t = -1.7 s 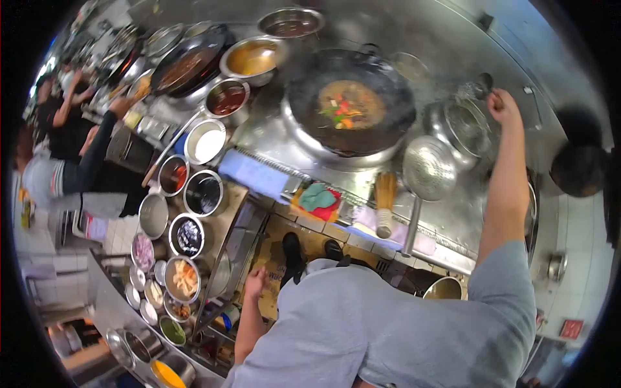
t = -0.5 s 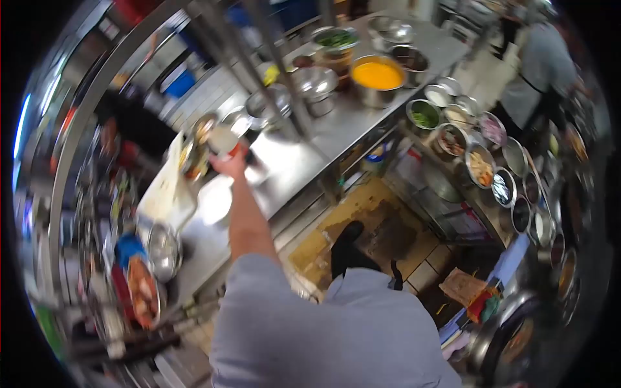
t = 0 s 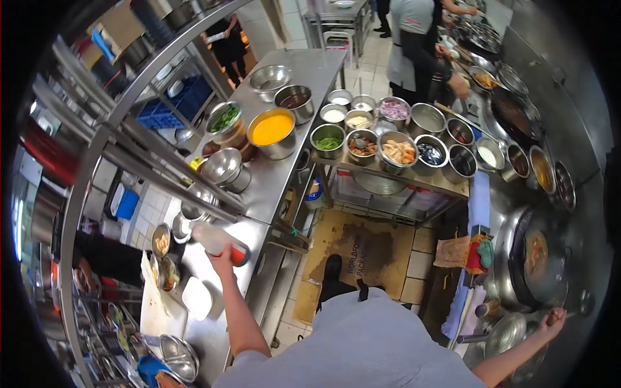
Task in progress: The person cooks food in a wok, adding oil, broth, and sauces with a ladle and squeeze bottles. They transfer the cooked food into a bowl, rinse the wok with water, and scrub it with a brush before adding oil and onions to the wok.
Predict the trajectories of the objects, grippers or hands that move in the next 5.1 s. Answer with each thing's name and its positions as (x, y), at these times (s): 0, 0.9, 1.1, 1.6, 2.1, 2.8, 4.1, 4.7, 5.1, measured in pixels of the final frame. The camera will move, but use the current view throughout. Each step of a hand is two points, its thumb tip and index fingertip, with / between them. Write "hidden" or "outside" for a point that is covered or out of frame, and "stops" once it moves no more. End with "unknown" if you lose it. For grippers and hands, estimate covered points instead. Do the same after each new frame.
long steel ladle with wooden handle: (574, 311) (544, 293) (542, 296) (540, 284) (537, 291) (542, 289) (550, 280) (553, 285) (554, 269)
plastic sauce bottle with orange label: (219, 243) (548, 224) (553, 229) (552, 224) (557, 218) (555, 221) (207, 234) hidden hidden
left hand: (228, 243)/(213, 241) (547, 218)/(556, 217) (552, 220)/(560, 224) (551, 220)/(559, 225) (561, 213)/(564, 218) (557, 217)/(561, 222) (209, 231)/(209, 226) (230, 253)/(225, 255) (424, 201)/(422, 198)
right hand: (565, 310)/(560, 315) (522, 313)/(520, 309) (519, 310)/(519, 304) (522, 299)/(522, 292) (522, 301)/(521, 296) (528, 301)/(527, 296) (524, 306)/(529, 305) (531, 307)/(533, 308) (523, 301)/(525, 298)

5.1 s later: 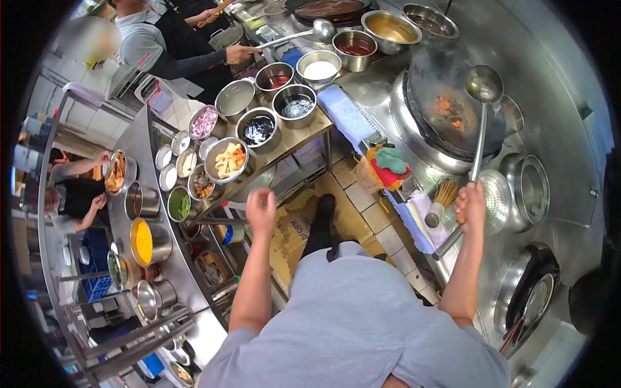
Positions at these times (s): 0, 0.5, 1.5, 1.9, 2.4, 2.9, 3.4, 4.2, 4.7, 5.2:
long steel ladle with wooden handle: (482, 121) (336, 73) (323, 77) (383, 85) (444, 134) (455, 128) (471, 130) (470, 184) (488, 141) (459, 123)
left hand: (272, 194)/(268, 194) (315, 81)/(295, 76) (315, 81)/(298, 78) (301, 86)/(294, 82) (375, 114)/(376, 111) (432, 125)/(433, 124) (436, 132)/(434, 133) (318, 180)/(317, 177) (319, 178)/(320, 179) (298, 192)/(298, 191)
right hand: (470, 184)/(472, 175) (353, 131)/(360, 120) (336, 115)/(333, 113) (397, 118)/(386, 108) (436, 152)/(445, 148) (444, 184)/(452, 177) (455, 171)/(471, 159) (467, 214)/(475, 193) (471, 181)/(482, 175) (454, 179)/(462, 172)

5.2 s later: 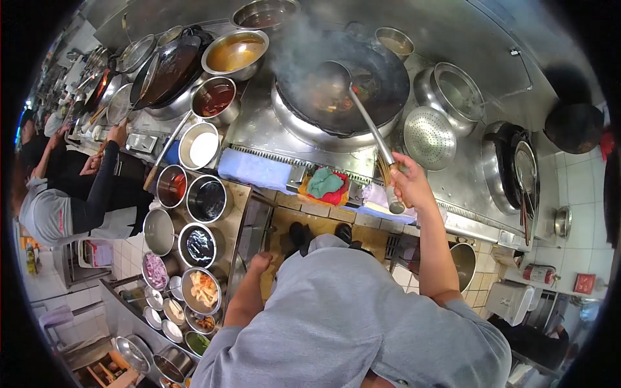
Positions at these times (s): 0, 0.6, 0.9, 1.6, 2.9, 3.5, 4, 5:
long steel ladle with wooden handle: (363, 113) (394, 103) (388, 93) hidden (415, 107) (392, 113) (393, 111) (355, 77)
steel ingredient bowl: (201, 289) (201, 289) (201, 289) (201, 289) (181, 284) (319, 70) (332, 40) outside
left hand: (271, 257)/(270, 255) (343, 229)/(341, 209) (351, 230)/(346, 215) unknown
right hand: (393, 172)/(394, 156) (437, 185)/(441, 167) (445, 161)/(427, 160) unknown

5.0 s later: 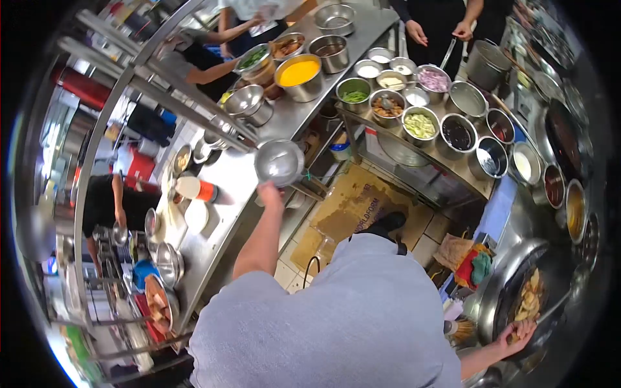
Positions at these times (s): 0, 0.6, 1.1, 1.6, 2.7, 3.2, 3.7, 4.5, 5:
long steel ladle with wooden handle: (553, 308) (554, 325) (558, 316) (574, 213) (521, 322) (542, 309) (537, 305) (540, 305) (523, 308)
steel ingredient bowl: (278, 162) (237, 168) hidden hidden hidden hidden hidden hidden hidden
green cloth: (481, 267) (481, 267) (476, 281) (498, 255) (513, 275) (487, 267) (510, 277) (495, 271) (512, 269)
left hand: (274, 180)/(274, 180) (407, 192)/(407, 189) (475, 277)/(492, 280) (509, 261)/(501, 264) (524, 285)/(521, 286) (496, 277)/(494, 277) (517, 284)/(513, 284) (500, 279)/(498, 279) (525, 279)/(521, 280)
right hand: (533, 326)/(537, 313) (511, 356)/(518, 345) (509, 321)/(518, 330) (564, 218)/(562, 218) (463, 367)/(482, 366) (502, 328)/(516, 331) (500, 333)/(511, 333) (501, 328)/(511, 329) (475, 352)/(488, 350)

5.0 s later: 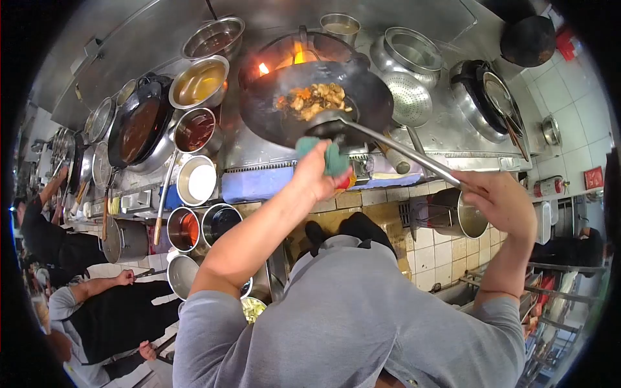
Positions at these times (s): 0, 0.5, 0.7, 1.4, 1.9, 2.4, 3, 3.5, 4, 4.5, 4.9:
long steel ladle with wooden handle: (383, 141) (369, 115) (376, 100) (323, 96) (374, 122) (361, 98) (371, 89) (381, 100) (376, 109) (375, 121) (381, 135)
black wok: (316, 105) (311, 81) (307, 76) (311, 74) (318, 99) (314, 83) (319, 90) (336, 89) (321, 91) (321, 86) (330, 91)
green cloth: (325, 155) (311, 130) (310, 121) (308, 121) (322, 148) (319, 139) (329, 154) (343, 160) (324, 142) (312, 148) (317, 161)
left hand: (331, 138)/(335, 141) (321, 122)/(322, 125) (317, 110)/(319, 115) (317, 115)/(317, 118) (332, 138)/(334, 141) (330, 135)/(331, 136) (338, 146)/(339, 148) (348, 154)/(342, 152) (332, 128)/(334, 134) (322, 144)/(320, 144) (329, 152)/(325, 157)
right hand: (464, 191)/(452, 169) (432, 170)/(426, 148) (419, 151)/(415, 131) (375, 140)/(372, 122) (462, 167)/(444, 137) (435, 143)/(420, 118) (437, 138)/(427, 113) (420, 129)/(413, 130) (433, 141)/(417, 140) (428, 161)/(418, 159) (397, 193)/(390, 183)

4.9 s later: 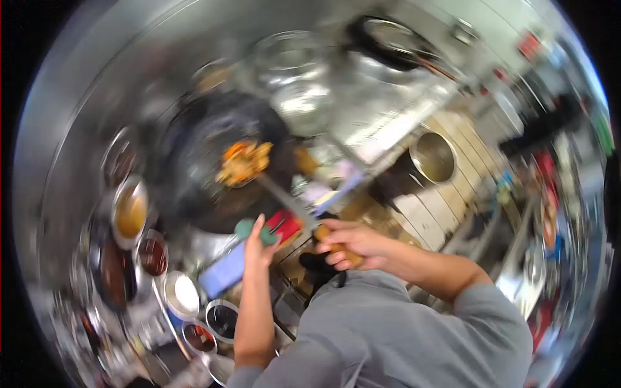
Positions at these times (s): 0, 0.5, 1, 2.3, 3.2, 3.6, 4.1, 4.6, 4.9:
long steel ladle with wooden handle: (279, 194) (307, 217) (473, 289) (522, 337) (502, 336) (510, 329) (487, 288) (465, 256) (462, 266)
black wok: (226, 163) (247, 158) (393, 185) (491, 262) (474, 261) (471, 264) (470, 249) (460, 250) (458, 253)
green cloth: (255, 232) (238, 231) (331, 268) (461, 248) (447, 247) (445, 245) (441, 238) (436, 245) (432, 234)
left hand: (258, 218)/(260, 222) (237, 218)/(243, 222) (341, 273)/(334, 273) (464, 255)/(459, 254) (449, 253)/(445, 253) (451, 249)/(446, 251) (444, 246)/(440, 246) (439, 251)/(436, 249) (436, 242)/(431, 241)
right hand: (325, 241)/(316, 230) (305, 258)/(305, 257) (458, 327)/(456, 322) (500, 351)/(499, 353) (477, 345)/(484, 348) (477, 335)/(482, 335) (457, 315)/(462, 315) (446, 298)/(442, 291) (444, 303)/(441, 298)

